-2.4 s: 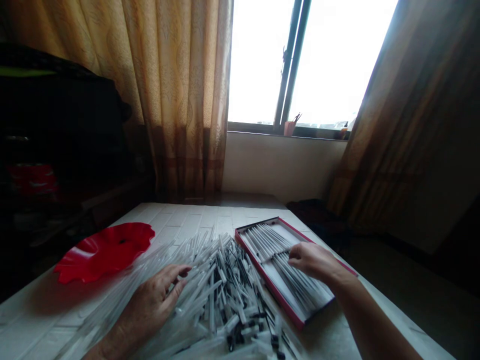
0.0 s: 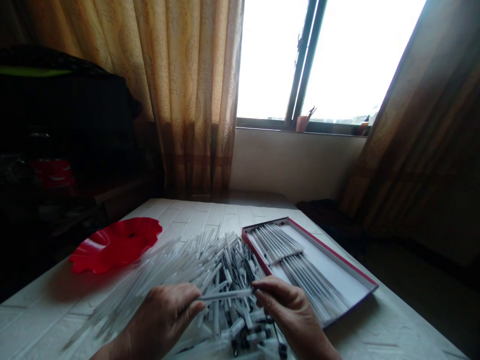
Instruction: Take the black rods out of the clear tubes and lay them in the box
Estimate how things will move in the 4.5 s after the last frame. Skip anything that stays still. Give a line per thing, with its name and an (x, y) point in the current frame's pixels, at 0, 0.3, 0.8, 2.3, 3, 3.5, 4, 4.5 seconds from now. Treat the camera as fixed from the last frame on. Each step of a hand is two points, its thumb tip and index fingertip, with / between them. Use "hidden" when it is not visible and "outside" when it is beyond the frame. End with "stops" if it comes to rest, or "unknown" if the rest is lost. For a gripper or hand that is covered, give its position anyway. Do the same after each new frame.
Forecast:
clear pen tube with black rod: (221, 295) (223, 302) (220, 293) (221, 292) (221, 292) (221, 293) (218, 285) (222, 294)
left hand: (203, 303)/(195, 314) (205, 304)/(183, 336) (200, 296)/(203, 295) (200, 300)/(203, 296) (200, 297)/(205, 296) (201, 297)/(201, 303) (200, 294)/(199, 302) (202, 300)/(200, 311)
right hand: (254, 293)/(250, 289) (256, 298)/(252, 295) (254, 294)/(251, 292) (255, 293)/(252, 287) (255, 295)/(252, 289) (257, 292)/(253, 287) (262, 285)/(258, 286) (258, 290)/(249, 286)

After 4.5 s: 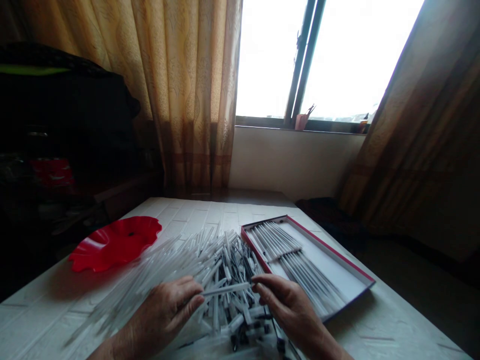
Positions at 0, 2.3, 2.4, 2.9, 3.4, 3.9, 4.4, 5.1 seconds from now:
clear pen tube with black rod: (221, 290) (218, 296) (215, 302) (228, 337) hidden hidden hidden hidden
left hand: (202, 296)/(200, 307) (210, 316)/(225, 301) (205, 310)/(221, 299) (223, 334)/(207, 346) (193, 281)/(201, 274) (187, 281)/(197, 269) (189, 271)/(192, 266) (204, 260)/(210, 253)

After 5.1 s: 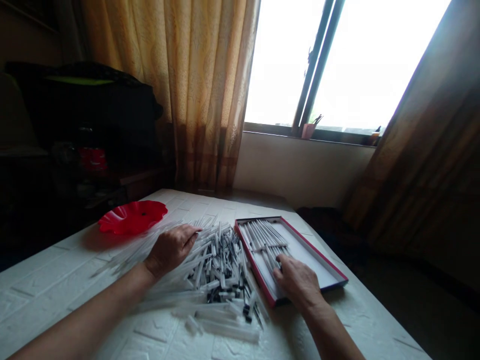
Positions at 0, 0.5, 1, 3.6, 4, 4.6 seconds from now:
clear pen tube with black rod: (272, 263) (258, 258) (230, 252) (209, 267) stops
left hand: (196, 234)/(201, 232) (214, 267)/(225, 263) (215, 266)/(219, 259) (192, 265)/(193, 269) unknown
right hand: (279, 266)/(276, 265) (258, 262)/(257, 263) (219, 253)/(226, 261) (232, 267)/(230, 271) stops

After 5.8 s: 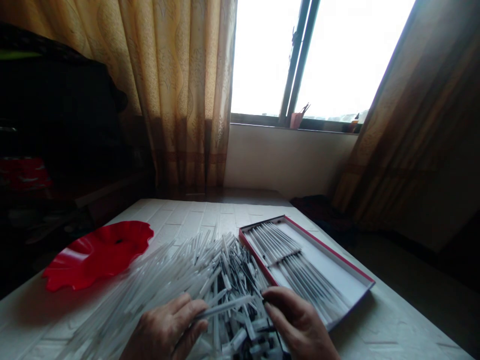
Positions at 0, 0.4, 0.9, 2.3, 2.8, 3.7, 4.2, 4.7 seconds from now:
clear pen tube with black rod: (221, 307) (227, 313) (229, 315) (244, 348) (232, 356) hidden hidden hidden
right hand: (263, 304)/(259, 302) (264, 313)/(253, 301) (262, 309)/(254, 310) (264, 325)/(250, 323) outside (277, 301)/(263, 279) (262, 306)/(250, 287) (266, 299)/(258, 288)

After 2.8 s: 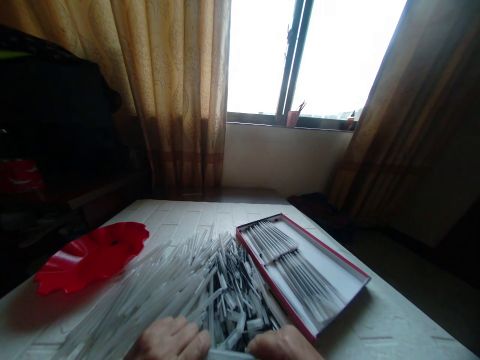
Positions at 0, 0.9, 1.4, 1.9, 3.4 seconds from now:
right hand: outside (272, 299)/(259, 277) (257, 305)/(246, 286) (261, 297)/(254, 287) (292, 289)/(290, 295)

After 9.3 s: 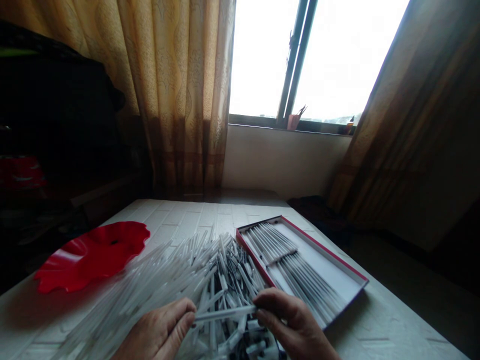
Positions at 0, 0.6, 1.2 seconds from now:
clear pen tube with black rod: (223, 313) (223, 319) (219, 301)
left hand: (195, 316)/(193, 334) (201, 317)/(184, 348) (194, 309)/(185, 333)
right hand: (256, 311)/(252, 310) (260, 302)/(251, 311) (256, 295)/(251, 290)

